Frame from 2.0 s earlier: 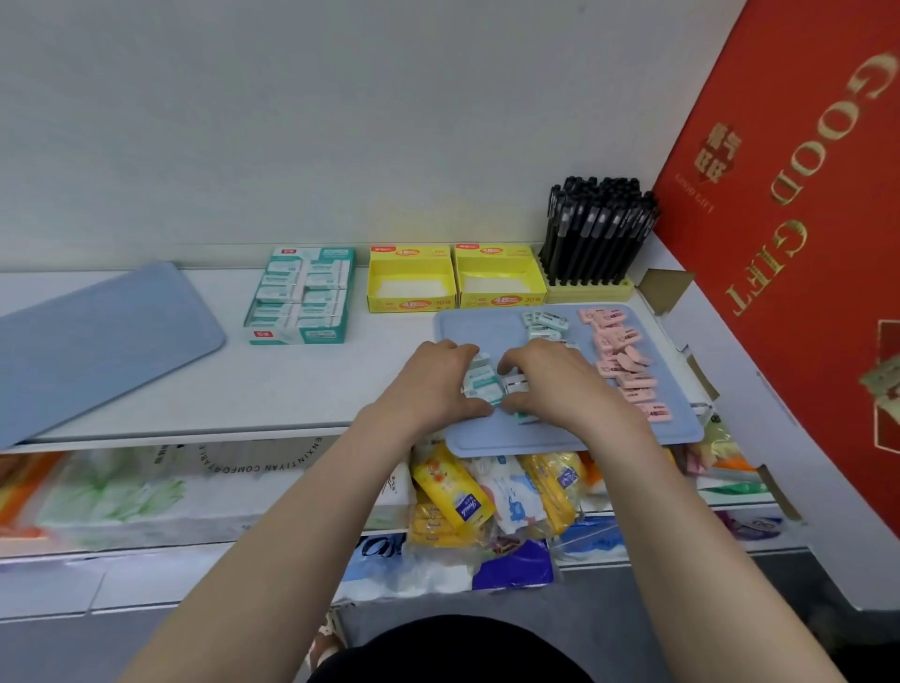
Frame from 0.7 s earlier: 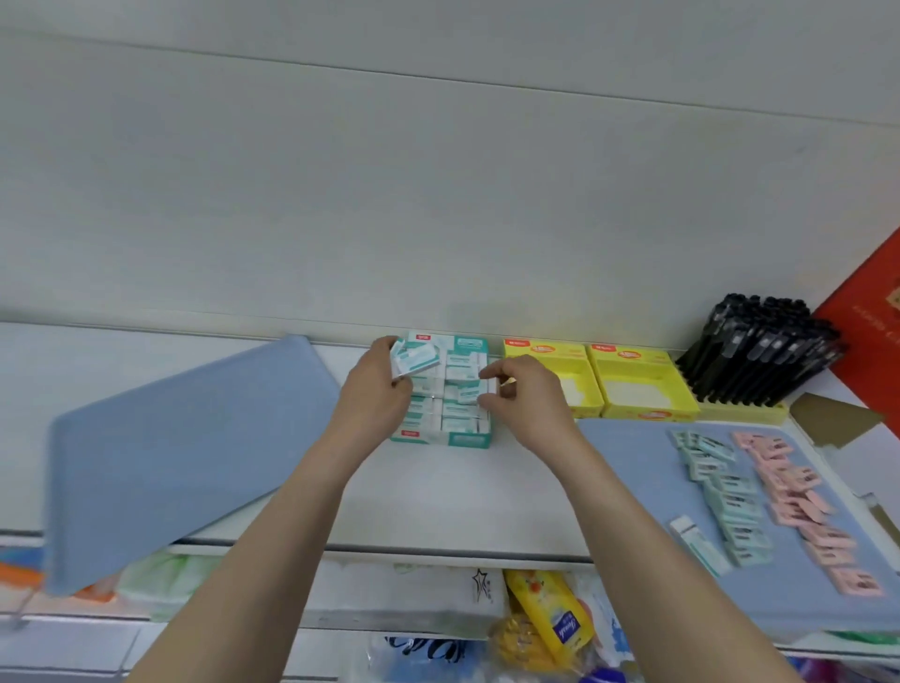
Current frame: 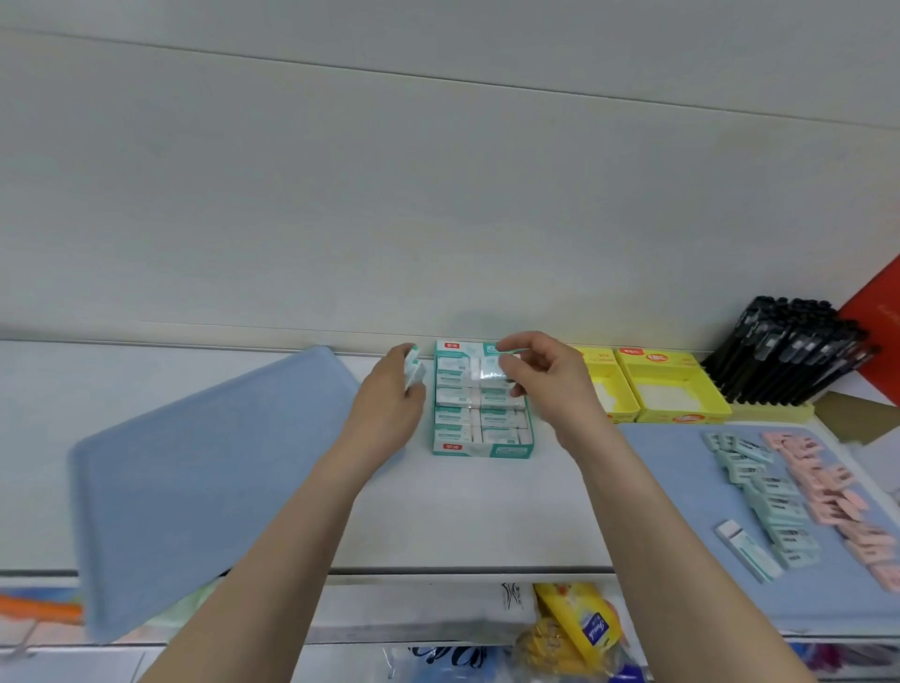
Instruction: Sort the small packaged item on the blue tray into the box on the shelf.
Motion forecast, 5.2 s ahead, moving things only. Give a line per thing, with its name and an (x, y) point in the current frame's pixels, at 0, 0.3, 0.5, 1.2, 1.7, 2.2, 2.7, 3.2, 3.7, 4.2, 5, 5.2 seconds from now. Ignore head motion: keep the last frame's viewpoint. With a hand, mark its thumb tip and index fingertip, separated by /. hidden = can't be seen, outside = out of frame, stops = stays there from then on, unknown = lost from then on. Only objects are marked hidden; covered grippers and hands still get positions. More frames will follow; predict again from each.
white and teal eraser: (495, 366) (473, 399) (461, 415) hidden hidden hidden hidden hidden hidden hidden hidden hidden
white and teal eraser: (415, 370) (397, 370) (405, 379) (446, 380) (500, 408) (502, 418) hidden hidden hidden hidden hidden hidden
white and teal eraser: (409, 362) (395, 359) (399, 369) (430, 386) (440, 362) (441, 375) (466, 379) (471, 417) (448, 421) (454, 423) hidden hidden
white and teal eraser: (748, 551) (748, 551) (748, 551) (748, 551) (748, 551) (748, 551) (748, 551) (748, 551) (748, 551) (748, 551) (670, 480) (650, 462)
left hand: (414, 378)/(415, 349) (403, 371)/(401, 343) (412, 380)/(409, 346) (453, 392)/(449, 357) (449, 370)/(451, 345) (447, 385)/(446, 356) (474, 387)/(471, 368) (457, 443)/(446, 382) (448, 433)/(447, 393) (446, 423)/(452, 393) (510, 428)/(519, 406) (489, 417)/(501, 393)
right hand: (503, 362)/(496, 351) (463, 407)/(464, 391) (474, 416)/(458, 394) (457, 379)/(457, 369) (514, 408)/(502, 388) (513, 416)/(502, 396) (469, 377)/(467, 369) (465, 439)/(468, 403) (463, 432)/(451, 423) (480, 431)/(463, 424) (726, 496)/(690, 471) (655, 432)/(630, 422)

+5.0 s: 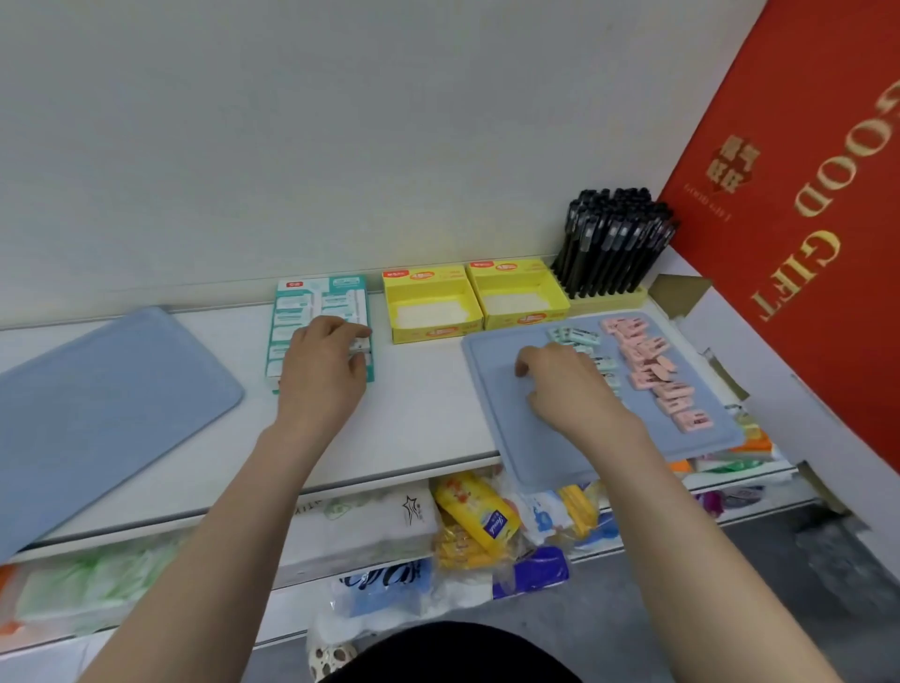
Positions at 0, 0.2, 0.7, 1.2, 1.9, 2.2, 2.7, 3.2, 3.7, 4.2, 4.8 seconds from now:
white and teal eraser: (483, 372) (465, 359) (344, 357) hidden hidden hidden hidden hidden hidden hidden hidden
small pale green eraser: hidden hidden hidden hidden hidden (582, 326) (599, 311) (427, 291) (400, 305) (401, 303) (441, 294)
small pale green eraser: hidden hidden hidden hidden hidden (562, 332) (565, 322) (367, 273) (367, 281) (373, 284) (404, 300)
left hand: (349, 354)/(359, 332) (323, 346)/(338, 321) (282, 356)/(297, 334) (302, 342)/(307, 310) (371, 342)/(389, 310) (540, 330)/(548, 304) (565, 319)/(564, 312) (360, 279)/(365, 271) (358, 283)/(367, 274) (363, 282)/(371, 273) (396, 305)/(393, 275)
right hand: (549, 379)/(524, 364) (473, 331)/(453, 326) (359, 363)/(349, 360) (343, 336)/(358, 322) (546, 324)/(536, 299) (585, 324)/(578, 322) (587, 321)/(587, 314) (435, 295)/(423, 293) (417, 304)/(408, 305) (419, 304)/(404, 306) (448, 292)/(442, 288)

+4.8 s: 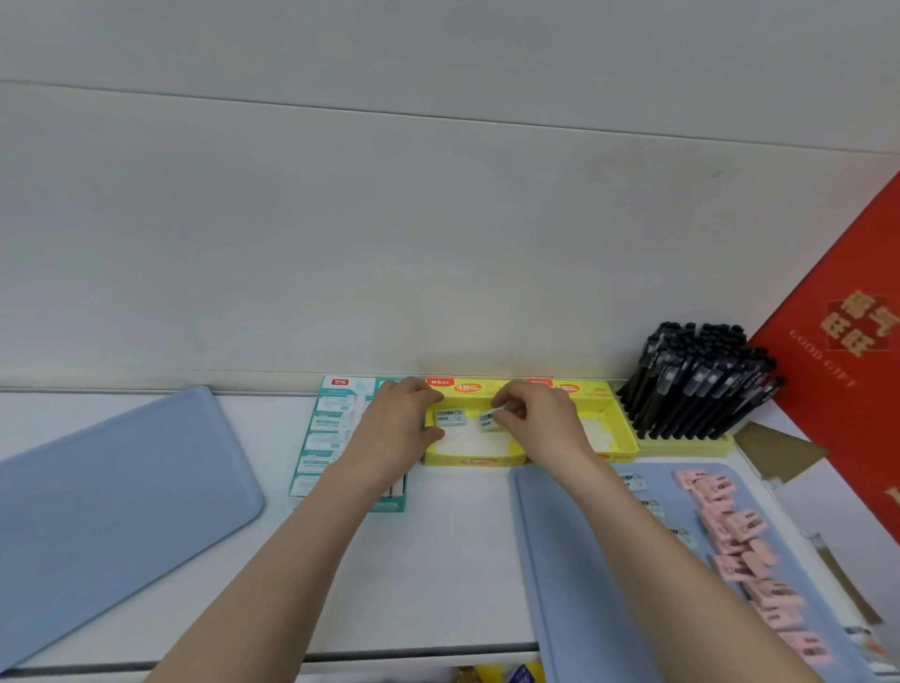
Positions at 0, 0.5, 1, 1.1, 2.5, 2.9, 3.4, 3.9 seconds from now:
small pale green eraser: (491, 418) (473, 419) (474, 419) hidden hidden hidden hidden hidden
small pale green eraser: hidden hidden hidden hidden (501, 411) (438, 433) stops
small pale green eraser: hidden hidden hidden hidden (452, 404) (396, 403) (431, 409) (478, 426)
small pale green eraser: hidden hidden hidden hidden (442, 402) (386, 402) (415, 405) (414, 409)
left hand: (440, 423)/(442, 387) (439, 418)/(447, 388) (441, 428)/(457, 411) (474, 432)/(492, 417) (444, 413)/(445, 404) (386, 410)/(389, 394) (420, 411)/(428, 402) (410, 407)/(415, 395)
right hand: (499, 414)/(493, 408) (481, 414)/(471, 411) (587, 407)/(570, 404) (640, 444)/(617, 443) (510, 420)/(505, 409) (447, 436)/(443, 422) (445, 403)/(436, 394) (484, 432)/(477, 414)

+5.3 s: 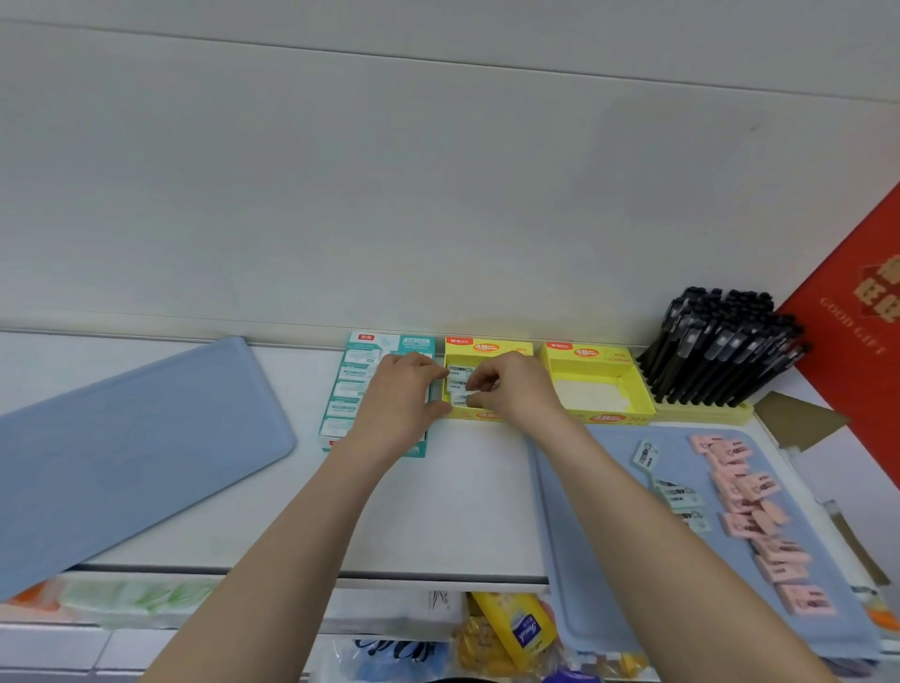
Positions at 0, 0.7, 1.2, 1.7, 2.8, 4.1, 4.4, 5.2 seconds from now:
small pale green eraser: (645, 455) (645, 455) (654, 470) (562, 416) (445, 385) (448, 382) (447, 384) hidden
small pale green eraser: hidden hidden (672, 495) (618, 400) (498, 391) (471, 393) (472, 392) (488, 399)
left hand: (450, 397)/(447, 361) (498, 404)/(505, 377) (635, 457)/(669, 447) (554, 426)/(574, 396) (428, 385)/(448, 356) stops
right hand: (468, 398)/(468, 387) (637, 401)/(619, 395) (671, 496)/(676, 487) (632, 405)/(625, 397) (496, 397)/(492, 393) (471, 402)/(467, 393) (470, 396)/(467, 389) (512, 388)/(500, 386)

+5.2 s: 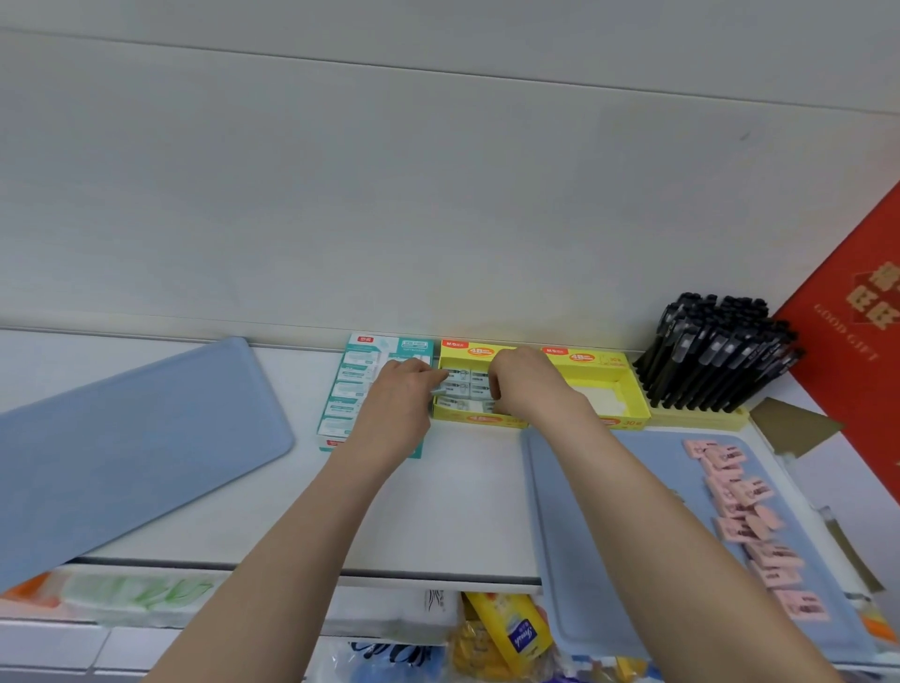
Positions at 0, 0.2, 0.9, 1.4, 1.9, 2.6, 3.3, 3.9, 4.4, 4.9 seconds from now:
small pale green eraser: (485, 401) (475, 395) (479, 368) (462, 377) (456, 374) stops
small pale green eraser: hidden hidden hidden hidden hidden (665, 496) (665, 477) (670, 415) (531, 380) (479, 364)
small pale green eraser: hidden hidden hidden hidden hidden hidden (661, 502) (655, 487) (437, 376) (410, 369)
small pale green eraser: hidden hidden hidden hidden hidden hidden hidden (652, 480) (432, 368) (405, 364)
left hand: (427, 386)/(446, 356) (426, 386)/(446, 357) (464, 382)/(461, 325) (452, 406)/(446, 365) (452, 405)/(448, 374) (563, 422)/(566, 401) (644, 480)/(644, 460) (658, 492)/(656, 464) (441, 376)/(439, 360) (413, 365)/(412, 348)
right hand: (509, 391)/(497, 389) (484, 396)/(486, 393) (490, 374)/(488, 358) (472, 389)/(469, 370) (468, 374)/(465, 369) (669, 459)/(650, 442) (670, 492)/(672, 475) (670, 427)/(673, 412) (527, 381)/(517, 375) (498, 360)/(492, 358)

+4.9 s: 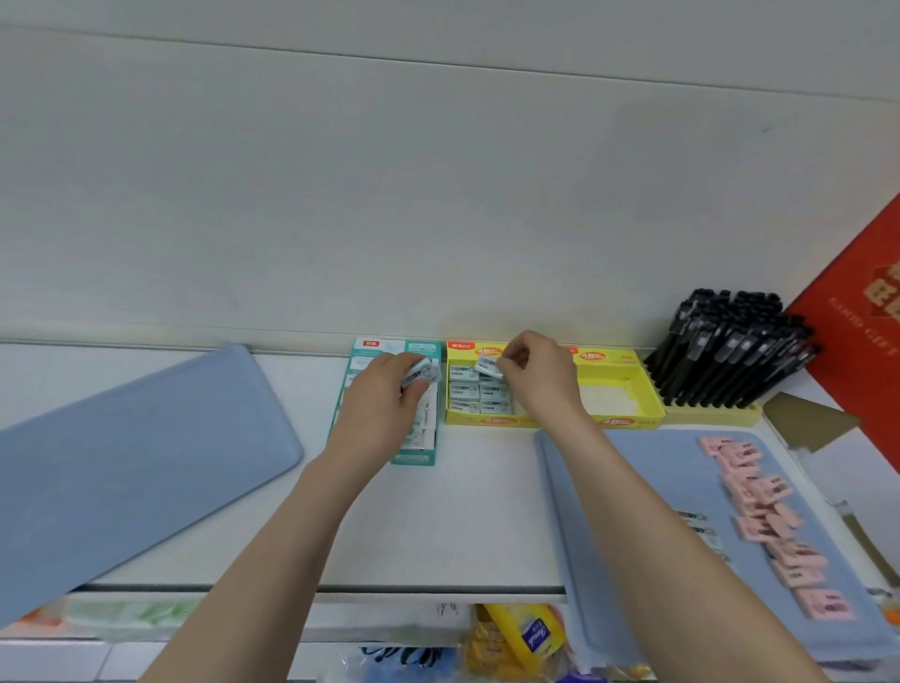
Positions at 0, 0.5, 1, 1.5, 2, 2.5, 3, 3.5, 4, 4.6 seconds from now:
small pale green eraser: (420, 375) (437, 367) (440, 366) (468, 366) (467, 386) hidden hidden hidden hidden hidden
small pale green eraser: (415, 369) (430, 362) (434, 361) (444, 358) (429, 363) (494, 370) (504, 387) hidden hidden hidden
small pale green eraser: hidden hidden hidden hidden hidden hidden hidden hidden (692, 526) (524, 390)
small pale green eraser: hidden hidden hidden hidden hidden hidden hidden hidden (721, 551) (583, 423)
left hand: (424, 371)/(421, 352) (439, 364)/(437, 347) (445, 363)/(443, 347) (447, 361)/(453, 352) (431, 364)/(441, 359) (460, 374)/(468, 362) (463, 377)/(474, 371) (527, 420)/(541, 409) (698, 540)/(711, 516) (517, 395)/(525, 369)
right hand: (509, 361)/(503, 360) (506, 372)/(499, 365) (501, 372)/(495, 365) (480, 371)/(481, 357) (471, 384)/(474, 381) (509, 365)/(504, 356) (499, 392)/(494, 377) (638, 439)/(616, 421) (717, 562)/(719, 538) (593, 434)/(587, 419)

